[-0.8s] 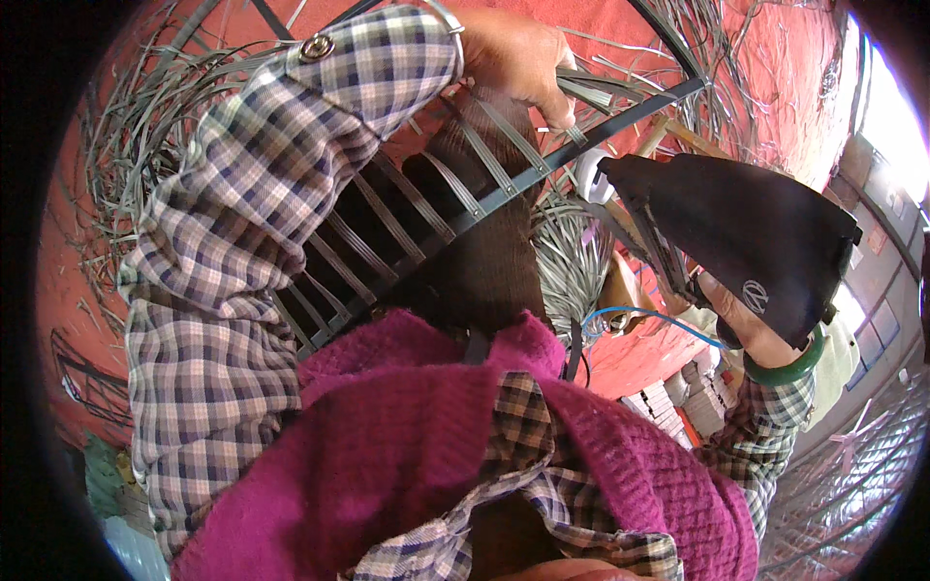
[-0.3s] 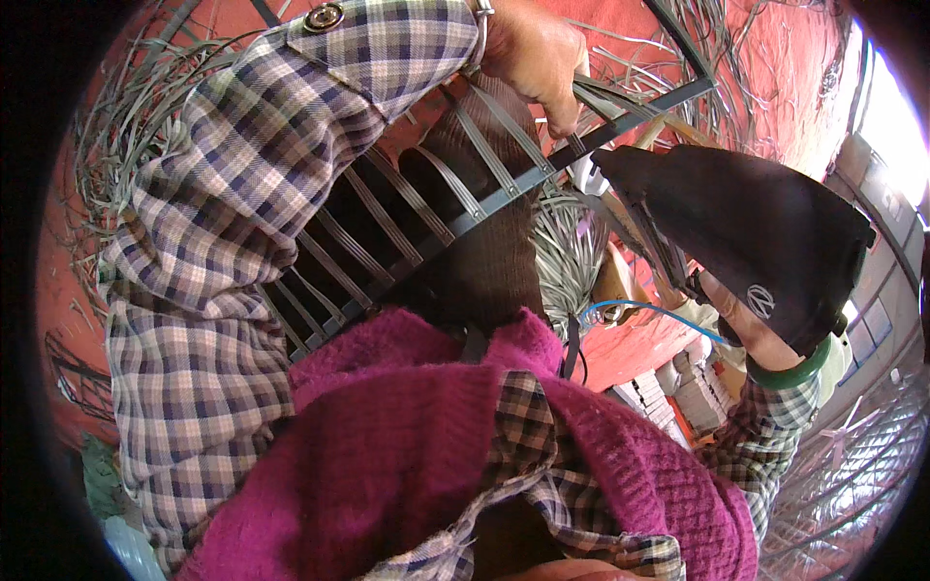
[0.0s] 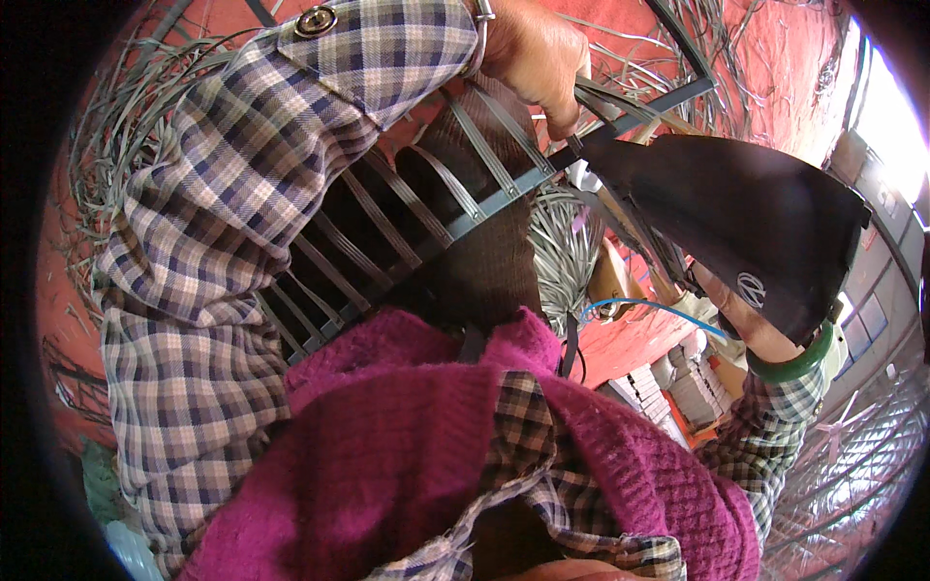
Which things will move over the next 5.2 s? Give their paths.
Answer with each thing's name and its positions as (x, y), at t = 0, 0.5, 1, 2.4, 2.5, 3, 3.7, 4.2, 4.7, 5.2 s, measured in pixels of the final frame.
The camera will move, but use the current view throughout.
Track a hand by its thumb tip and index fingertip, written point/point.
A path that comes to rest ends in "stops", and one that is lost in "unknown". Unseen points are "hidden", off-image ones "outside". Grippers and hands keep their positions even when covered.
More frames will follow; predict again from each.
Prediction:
black pneumatic staple gun: (722, 217) (710, 211) (753, 218) (757, 231) (752, 228) (743, 220) (753, 227) (692, 253) (674, 257) (717, 233)
dark metal frame with grey straps: (458, 221) (445, 237) (484, 217) (481, 206) (479, 208) (478, 218) (465, 131) outside outside (546, 200)
bunch of short grey rattan strips: (607, 99) (585, 116) hidden (633, 80) (635, 79) (628, 92) outside (544, 51) (554, 3) (632, 18)
left hand: (574, 128)/(554, 126) (550, 136)/(530, 131) outside (600, 110)/(574, 107) (596, 108)/(571, 104) (591, 126)/(570, 118) (627, 1)/outside (546, 75)/(509, 61) (566, 50)/(541, 36) (625, 35)/(615, 58)

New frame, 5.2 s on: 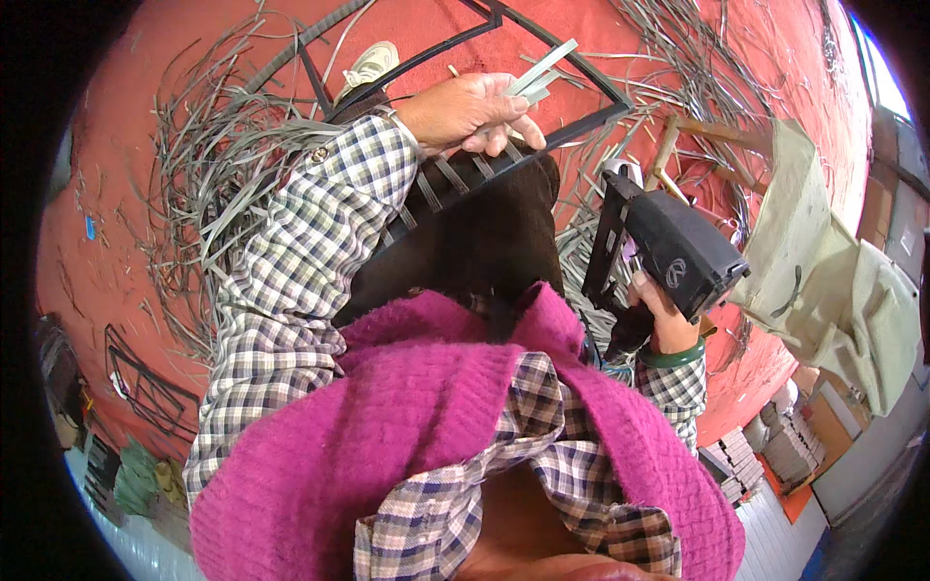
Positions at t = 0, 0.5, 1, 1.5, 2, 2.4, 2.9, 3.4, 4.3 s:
black pneumatic staple gun: (671, 250) (686, 232) (669, 237) (673, 255) (683, 270) (718, 300) (713, 277) (714, 267) (774, 236)
dark metal frame with grey straps: (443, 196) (443, 196) (443, 196) (443, 196) (443, 196) (463, 273) (475, 278) (477, 279) (483, 208)
bunch of short grey rattan strips: (538, 73) (551, 80) (554, 118) (575, 133) (589, 161) (601, 171) (617, 178) (619, 179) (632, 11)
left hand: (527, 93)/(534, 111) (547, 105)/(546, 123) (542, 157)/(531, 151) (550, 173)/(546, 165) (563, 189)/(546, 181) (566, 197)/(550, 190) (579, 204)/(570, 195) (584, 209)/(572, 192) (625, 52)/(626, 80)
right hand: (634, 278)/(644, 269) (643, 266)/(657, 241) (623, 262)/(635, 241) (626, 274)/(635, 257) (633, 288)/(640, 276) (686, 334)/(689, 316) (702, 333)/(690, 307) (709, 323)/(684, 299) (744, 283)/(747, 255)

